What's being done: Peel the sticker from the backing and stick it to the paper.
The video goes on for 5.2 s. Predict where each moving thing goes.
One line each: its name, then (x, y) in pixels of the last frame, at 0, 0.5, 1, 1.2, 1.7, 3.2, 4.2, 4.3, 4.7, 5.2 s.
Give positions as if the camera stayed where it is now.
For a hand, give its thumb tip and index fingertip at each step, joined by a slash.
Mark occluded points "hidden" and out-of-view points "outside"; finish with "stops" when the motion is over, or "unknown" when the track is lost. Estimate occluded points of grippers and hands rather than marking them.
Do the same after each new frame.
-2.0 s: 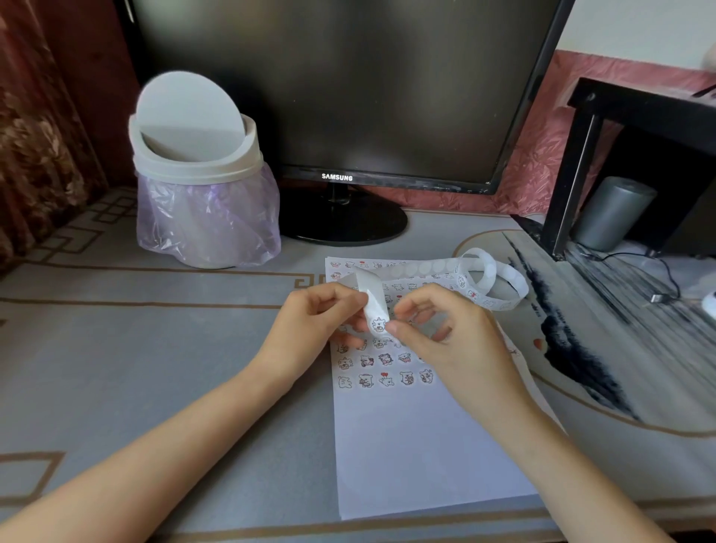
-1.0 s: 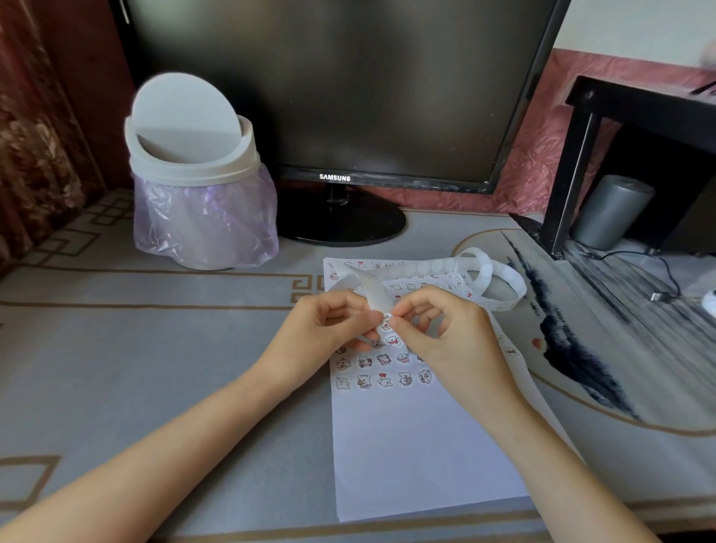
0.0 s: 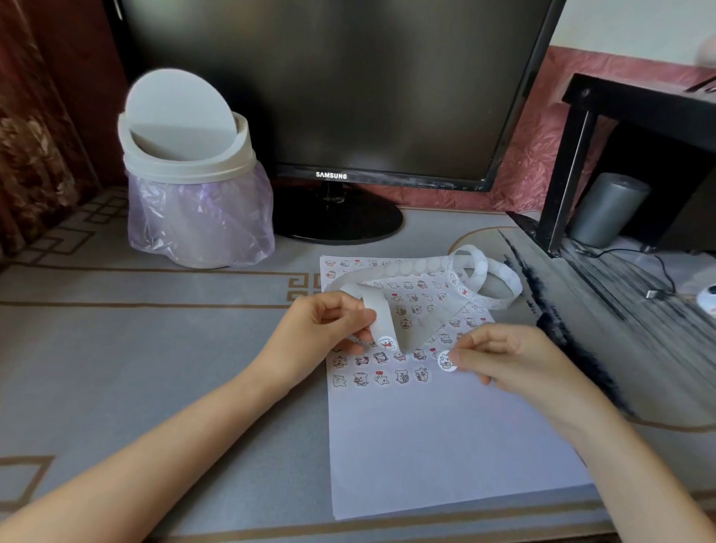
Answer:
white sticker backing strip: (380, 309) (380, 310) (380, 311) (379, 312) (379, 312) (372, 295) stops
round cartoon sticker: (446, 360) (441, 373) stops
round cartoon sticker: (387, 343) (386, 344) (386, 344) (386, 344) (386, 345) (381, 325) (384, 314) stops
left hand: (371, 315)/(372, 324) (371, 316)/(372, 325) (371, 315)/(371, 327) (372, 316)/(370, 328) (372, 317)/(371, 328) (364, 298)/(364, 311) (373, 312)/(375, 314) (373, 313)/(376, 313) stops
right hand: (444, 356)/(449, 357) (436, 369)/(444, 367) (436, 371)/(444, 370) (436, 371)/(445, 370) (438, 365)/(450, 357) (382, 321)/(383, 315) (387, 310)/(387, 306) stops

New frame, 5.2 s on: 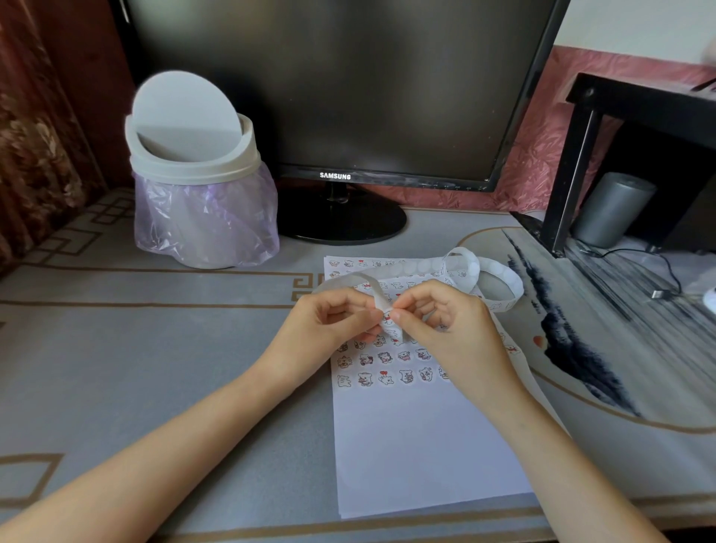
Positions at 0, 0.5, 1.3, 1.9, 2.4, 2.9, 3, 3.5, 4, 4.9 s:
white sticker backing strip: (379, 294) (380, 296) (385, 309) stops
round cartoon sticker: (388, 316) (383, 319) (470, 364) (465, 371) stops
left hand: (380, 315)/(384, 318) (376, 309)/(380, 316) (376, 313)/(374, 326) stops
right hand: (390, 313)/(392, 311) (390, 315)/(392, 319) (466, 360)/(470, 358) (459, 369)/(463, 368) (459, 369)/(462, 368) (456, 371)/(462, 369) (456, 370)/(463, 370) (464, 362)/(473, 357) (455, 368)/(472, 358) (450, 371)/(464, 355)

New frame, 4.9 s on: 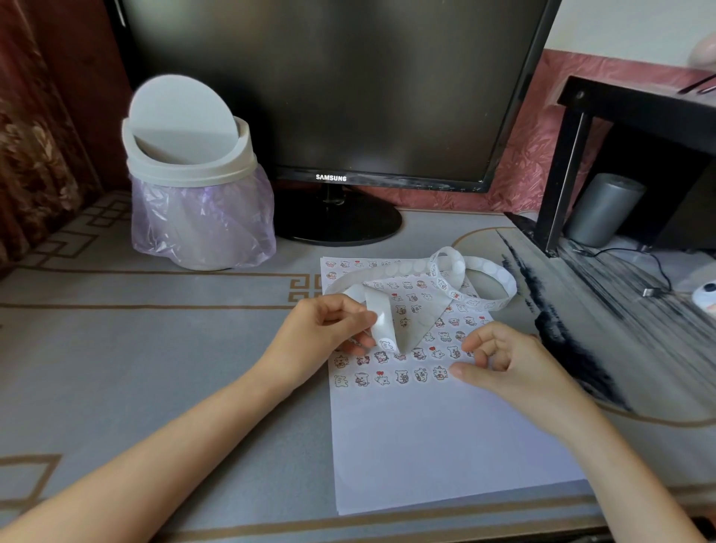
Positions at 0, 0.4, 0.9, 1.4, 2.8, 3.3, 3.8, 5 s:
white sticker backing strip: (381, 310) (378, 302) (373, 289) (372, 292) (383, 310) stops
round cartoon sticker: (385, 345) (385, 333) (384, 314) (382, 319) (478, 359) (479, 367) stops
right hand: (445, 369)/(460, 353) (410, 326)/(416, 323) (386, 311)/(388, 303) (385, 317)/(386, 312) (474, 352)/(476, 356) (477, 363)/(480, 364) (476, 364)/(480, 363) (469, 355)/(482, 351)

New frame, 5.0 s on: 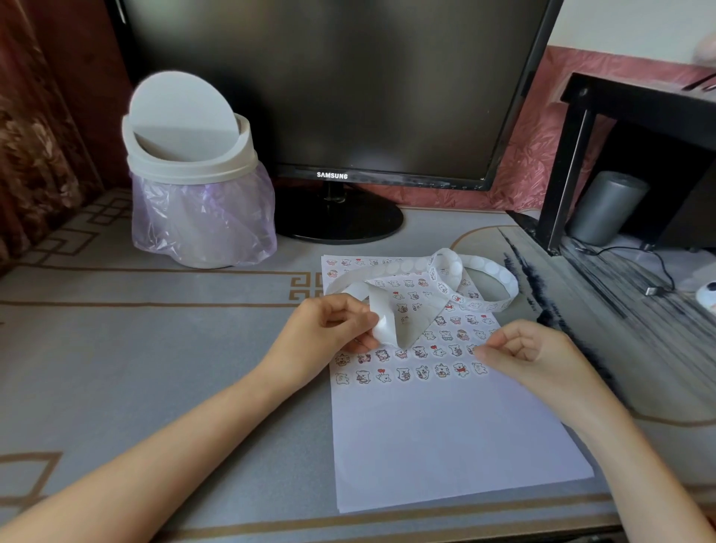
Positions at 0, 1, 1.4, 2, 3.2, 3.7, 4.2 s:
white sticker backing strip: (384, 310) (384, 309) (378, 301) (379, 295) (379, 295) (381, 303) (388, 308)
round cartoon sticker: hidden hidden (387, 332) (388, 321) (389, 326) (467, 338) (501, 364)
left hand: (375, 317)/(375, 327) (372, 315)/(374, 325) (369, 303)/(371, 314) (366, 293)/(376, 309) (375, 309)/(382, 318) (375, 315)/(379, 322) (382, 321)/(384, 331)
right hand: (470, 353)/(483, 350) (482, 360)/(486, 350) (408, 328)/(414, 326) (390, 320)/(390, 315) (388, 324)/(389, 327) (466, 335)/(469, 335) (496, 355)/(500, 358)

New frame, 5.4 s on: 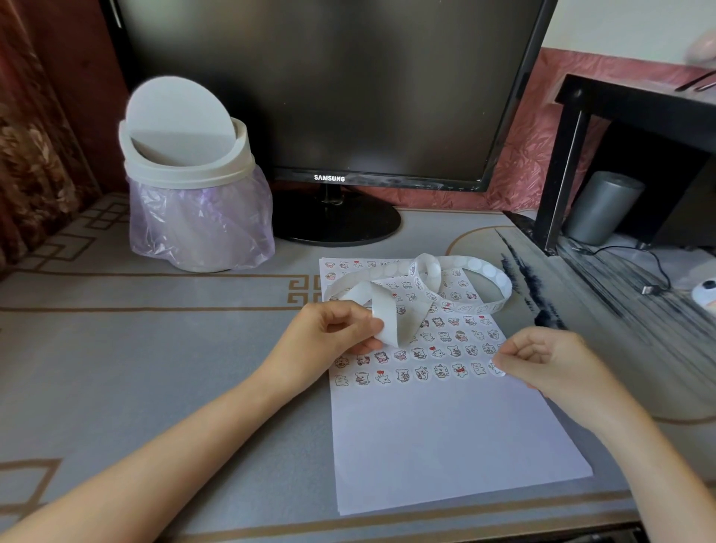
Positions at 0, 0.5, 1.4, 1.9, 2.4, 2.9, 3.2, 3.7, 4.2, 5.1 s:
white sticker backing strip: (385, 309) (384, 310) (385, 309) (381, 305) (376, 296) (381, 296) (379, 295) (381, 296) (383, 300) (388, 310)
round cartoon sticker: hidden hidden hidden hidden (389, 326) (393, 326) (393, 325) (393, 326) (401, 331) (516, 362)
left hand: (379, 323)/(382, 334) (378, 325)/(380, 335) (378, 325)/(379, 336) (373, 315)/(378, 324) (373, 303)/(379, 315) (384, 322)/(386, 331) (386, 325)/(386, 333) (383, 322)/(385, 328) (380, 317)/(384, 328) (384, 325)/(382, 337)
right hand: (490, 362)/(496, 363) (487, 362)/(504, 351) (492, 356)/(501, 352) (434, 312)/(437, 312) (390, 324)/(395, 317) (393, 321)/(396, 317) (395, 324)/(397, 318) (396, 325)/(399, 325) (402, 327)/(404, 331) (512, 357)/(515, 359)

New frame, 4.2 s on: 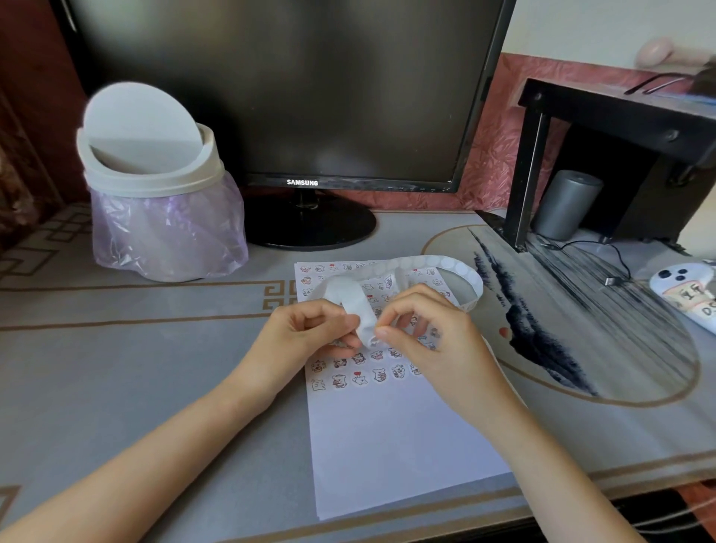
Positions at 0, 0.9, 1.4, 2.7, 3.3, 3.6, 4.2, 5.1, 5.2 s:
white sticker backing strip: (357, 302) (362, 312) (362, 313) (363, 315) (362, 315) (362, 315) (354, 301) (334, 285) (336, 284)
round cartoon sticker: (375, 333) (489, 356) (488, 357) (488, 356) (486, 352) (486, 352) hidden hidden hidden
round cartoon sticker: hidden (376, 353) (375, 354) (377, 355) (376, 355) (375, 355) (368, 331) (358, 316) (358, 316)
left hand: (355, 320)/(359, 330) (359, 327)/(357, 339) (358, 329)/(357, 339) (360, 331)/(358, 343) (360, 330)/(357, 344) (359, 329)/(355, 343) (347, 308)/(349, 321) stops
right hand: (376, 328)/(378, 332) (485, 352)/(488, 354) (482, 354)/(487, 355) (482, 353)/(487, 351) (482, 340)/(483, 349) (489, 341)/(485, 353) (393, 312)/(391, 310) (358, 316)/(358, 309) (358, 315)/(359, 308)

